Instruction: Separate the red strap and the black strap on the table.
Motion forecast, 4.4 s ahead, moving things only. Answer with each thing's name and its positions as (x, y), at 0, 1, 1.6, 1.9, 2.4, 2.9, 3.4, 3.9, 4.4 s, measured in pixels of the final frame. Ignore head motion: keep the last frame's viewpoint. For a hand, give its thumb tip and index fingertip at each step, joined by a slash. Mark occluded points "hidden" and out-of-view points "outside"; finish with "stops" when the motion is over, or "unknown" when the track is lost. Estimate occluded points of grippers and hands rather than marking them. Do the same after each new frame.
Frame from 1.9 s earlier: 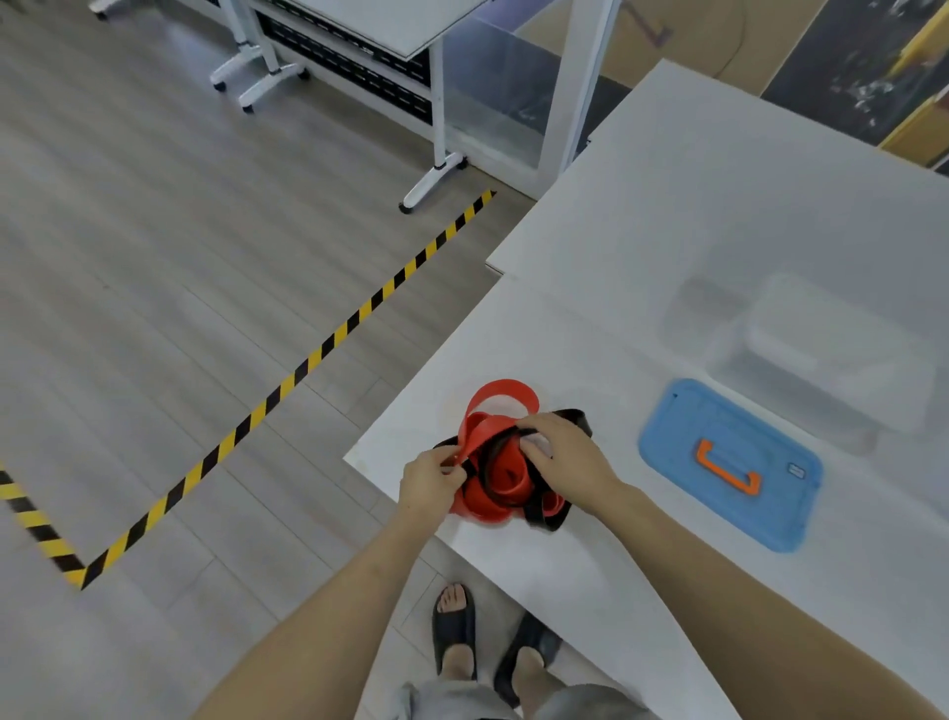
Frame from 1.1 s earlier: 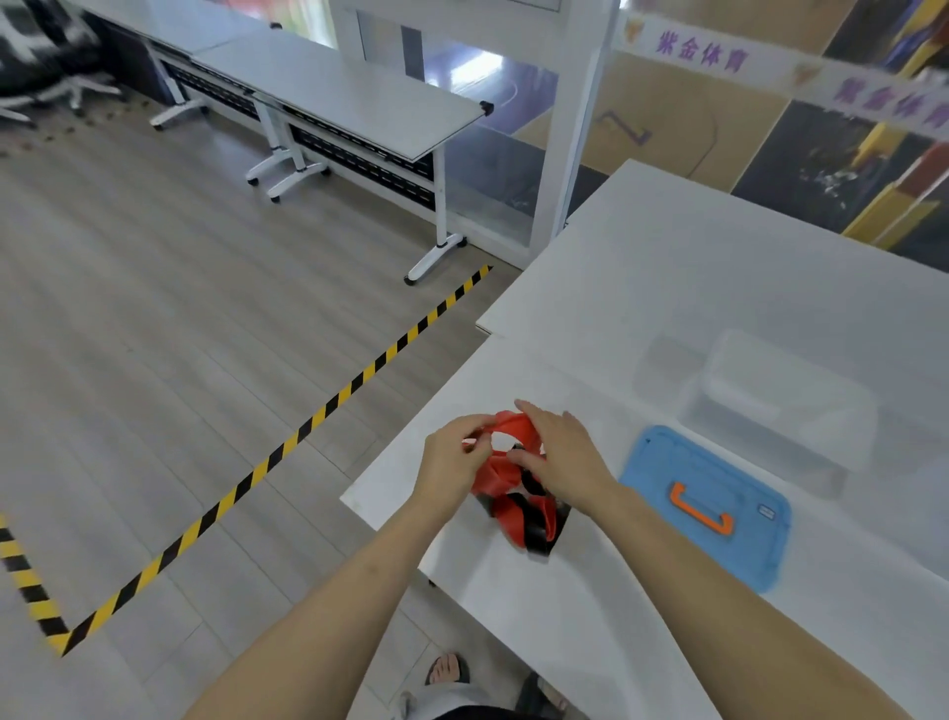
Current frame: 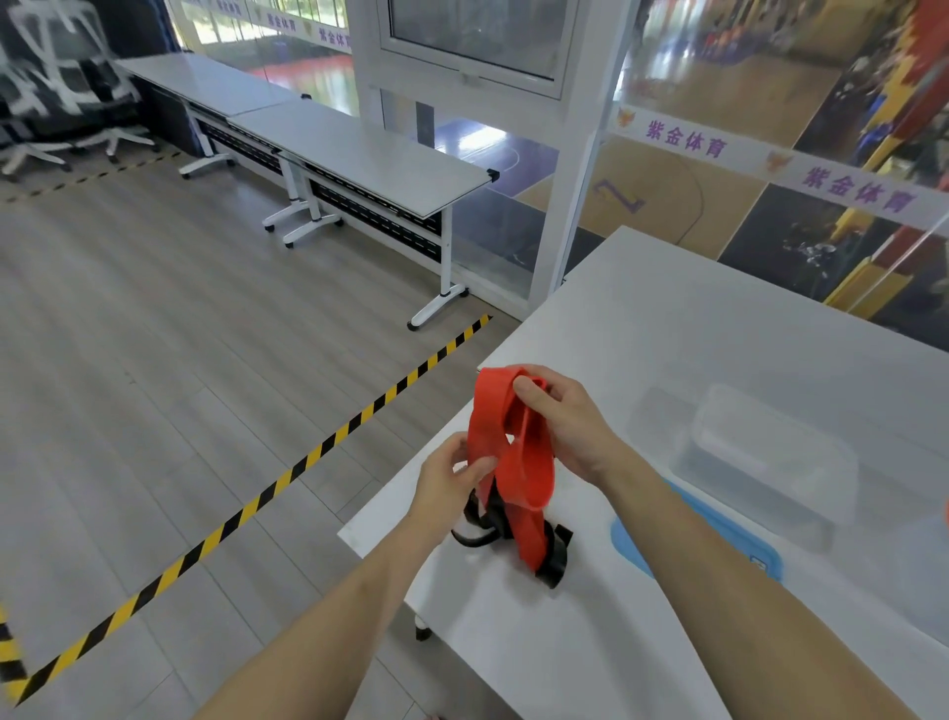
red strap: (515, 453) (527, 438) (564, 420) (586, 388) (595, 358) (610, 339) (551, 418) (563, 395) (571, 387)
left hand: (492, 456)/(493, 445) (516, 409)/(518, 422) (518, 441)/(517, 422) (532, 448)/(537, 441) (530, 430)/(516, 388) (536, 428)/(547, 425) (495, 391)/(508, 385) (520, 365)/(530, 356) (497, 429)/(512, 410)
right hand: (514, 378)/(501, 372) (527, 436)/(541, 417) (561, 376)/(563, 375) (593, 328)/(588, 323) (599, 302)/(584, 303) (620, 278)/(611, 272) (594, 391)/(591, 377) (545, 400)/(548, 379) (564, 375)/(568, 350)

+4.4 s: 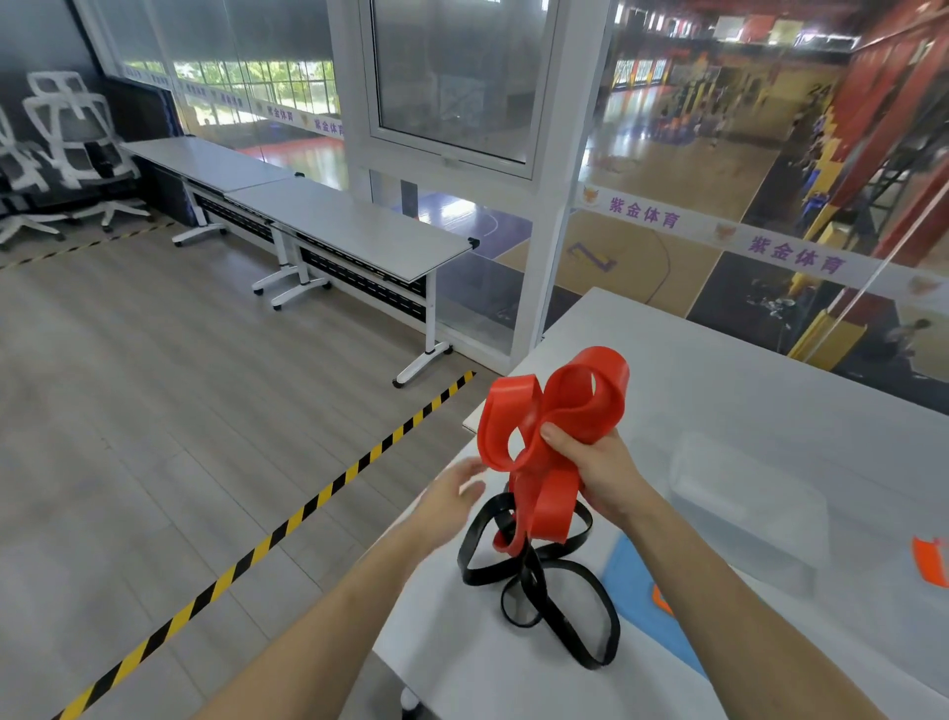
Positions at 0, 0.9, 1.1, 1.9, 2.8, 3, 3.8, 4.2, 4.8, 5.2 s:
red strap: (549, 438) (584, 445) (598, 428) (623, 516) (604, 540) (609, 546) (595, 554) (583, 538) (596, 581) (648, 638)
black strap: (534, 576) (527, 566) (530, 560) (550, 548) (500, 558) (475, 554) (513, 504) (511, 479) (487, 517) (532, 550)
left hand: (483, 481)/(497, 462) (451, 557)/(460, 547) (452, 562)/(460, 550) (514, 571)/(524, 551) (477, 602)/(495, 566) (498, 604)/(528, 568) (501, 513)/(517, 497) (468, 481)/(499, 466) (442, 486)/(461, 475) (495, 554)/(506, 559)
right hand: (542, 427)/(545, 404) (590, 424)/(589, 413) (606, 403)/(602, 392) (626, 512)/(626, 495) (616, 530)/(615, 516) (619, 538)/(616, 523) (608, 547)/(609, 537) (590, 533)/(599, 523) (607, 573)/(614, 561) (653, 635)/(657, 612)

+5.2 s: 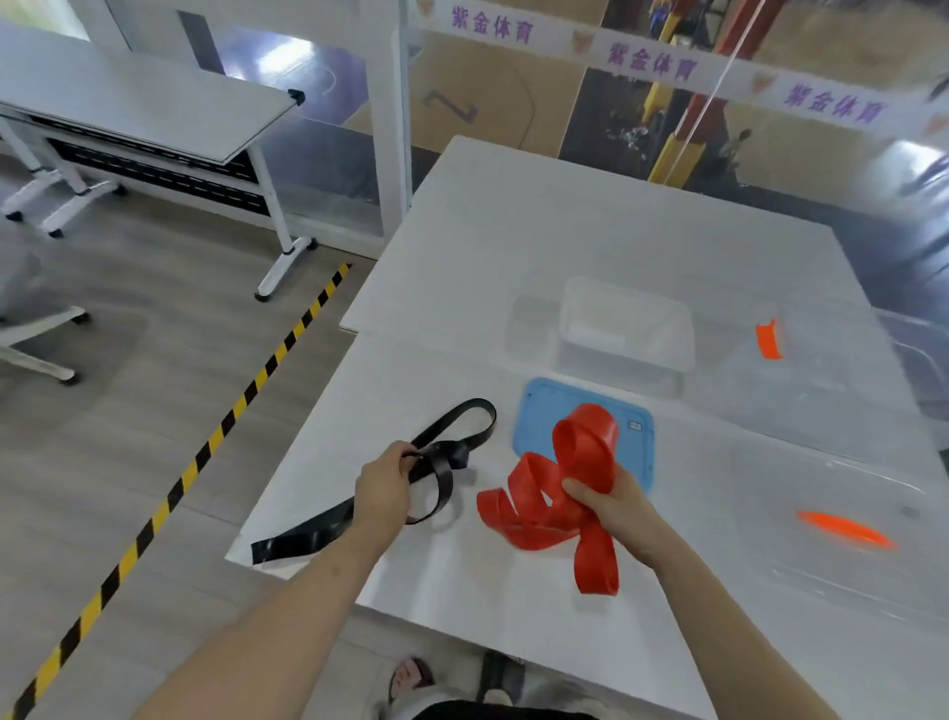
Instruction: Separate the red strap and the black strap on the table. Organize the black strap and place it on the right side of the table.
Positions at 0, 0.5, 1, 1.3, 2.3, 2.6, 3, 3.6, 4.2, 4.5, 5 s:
red strap: (560, 497) (558, 514) (550, 525) (546, 533) (544, 527) (586, 519) (558, 524) stops
black strap: (415, 472) (402, 482) (400, 492) (399, 491) (401, 498) (399, 503) (406, 503) (401, 488) (394, 477) (423, 438) (651, 509)
left hand: (401, 457)/(415, 457) (454, 492)/(455, 493) (457, 522)/(458, 517) (462, 531)/(458, 515) (434, 594)/(435, 543) (407, 585)/(398, 527) (348, 586)/(366, 553) (354, 535)/(349, 510) (350, 502)/(343, 499) (373, 448)/(362, 439) (631, 531)/(632, 497)
right hand: (564, 483)/(565, 461) (584, 542)/(575, 482) (553, 570)/(571, 490) (554, 555)/(569, 489) (541, 515)/(555, 485) (487, 524)/(491, 485) (450, 578)/(431, 530) (431, 488)/(409, 462) (415, 459)/(421, 452) (439, 437)/(447, 424) (708, 536)/(713, 523)

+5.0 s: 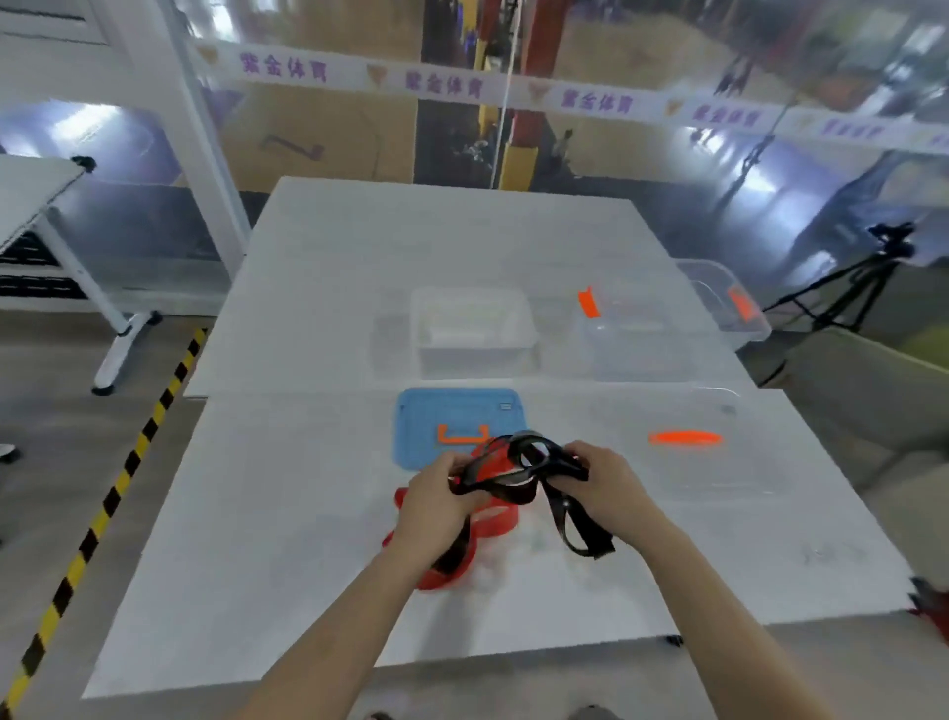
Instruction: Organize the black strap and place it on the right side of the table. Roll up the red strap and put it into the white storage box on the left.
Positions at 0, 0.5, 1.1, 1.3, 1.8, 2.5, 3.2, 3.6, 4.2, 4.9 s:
red strap: (474, 527) (474, 527) (474, 527) (474, 527) (474, 527) (474, 527) (460, 509) (461, 512) (487, 528) (485, 518)
black strap: (522, 475) (755, 555) (754, 540) (757, 542) (774, 536) (747, 528) stops
left hand: (487, 500)/(481, 469) (712, 563)/(704, 552) (720, 568)/(698, 526) (714, 579)/(693, 518) (736, 549)/(703, 514) (557, 553)/(535, 527) (412, 559)/(411, 533) (403, 538)/(397, 518) (444, 475)/(443, 474) (467, 451)/(461, 415)
right hand: (551, 480)/(552, 468) (774, 555)/(779, 555) (780, 565)/(769, 517) (777, 580)/(771, 508) (782, 550)/(771, 517) (626, 527)/(612, 506) (517, 528)/(510, 523) (505, 497)/(504, 474) (470, 445)/(466, 418) (452, 420)/(454, 391)

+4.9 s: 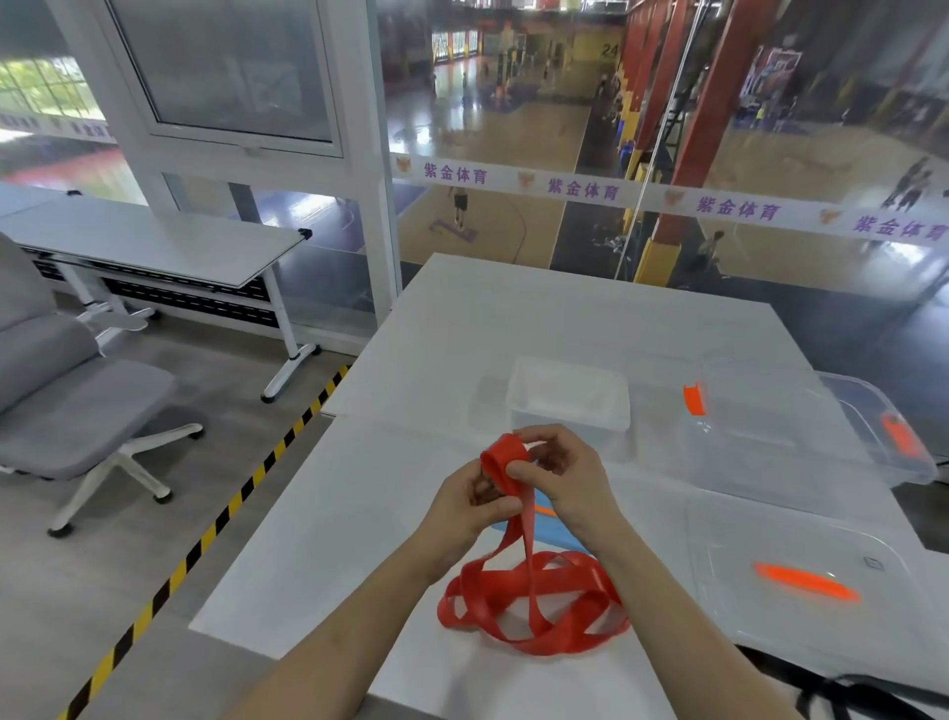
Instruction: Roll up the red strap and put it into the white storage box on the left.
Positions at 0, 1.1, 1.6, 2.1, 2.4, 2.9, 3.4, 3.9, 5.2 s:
red strap: (526, 572) (533, 538) (551, 539) (550, 545) (551, 547) (546, 523) (541, 504) (551, 476) (560, 472)
left hand: (520, 499)/(521, 466) (533, 445)/(508, 418) (510, 443)/(513, 404) (528, 485)/(530, 477) (548, 505)/(529, 495) (534, 460)/(536, 432) (524, 425)/(528, 402) (518, 409)/(525, 392) (555, 429)/(564, 404)
right hand: (510, 465)/(518, 440) (528, 490)/(549, 470) (560, 481)/(565, 465) (561, 486)/(568, 472) (557, 489)/(561, 476) (550, 494)/(566, 474) (546, 487)/(563, 460) (574, 452)/(586, 430) (580, 460)/(590, 418)

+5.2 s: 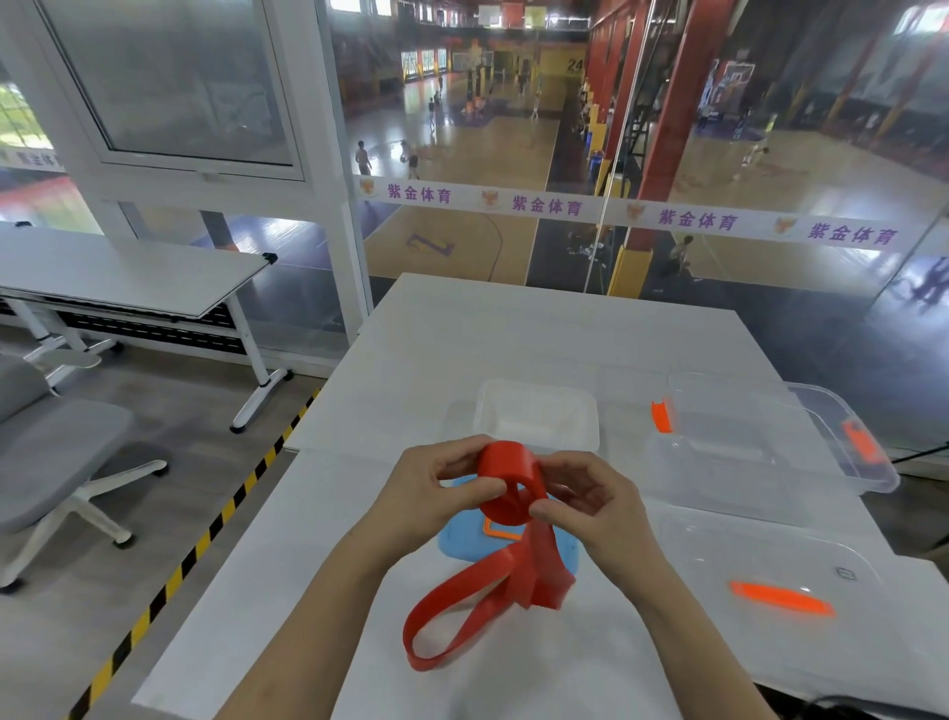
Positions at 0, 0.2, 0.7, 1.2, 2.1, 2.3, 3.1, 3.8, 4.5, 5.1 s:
red strap: (512, 520) (515, 516) (511, 521) (519, 487) (502, 507) (501, 501) (509, 513) (531, 518) (536, 487) (534, 503)
left hand: (501, 479)/(510, 450) (500, 470)/(503, 437) (515, 499)/(523, 465) (493, 449)/(497, 407) (498, 472)/(501, 439) (491, 450)/(491, 429) (498, 457)/(508, 434) (517, 477)/(522, 429) (496, 448)/(501, 408) (516, 451)/(521, 417)
right hand: (530, 507)/(538, 464) (531, 494)/(546, 463) (520, 507)/(533, 480) (531, 486)/(548, 430) (514, 492)/(521, 443) (525, 496)/(541, 451) (528, 490)/(539, 451) (544, 489)/(547, 453) (556, 476)/(579, 439) (541, 485)/(553, 436)

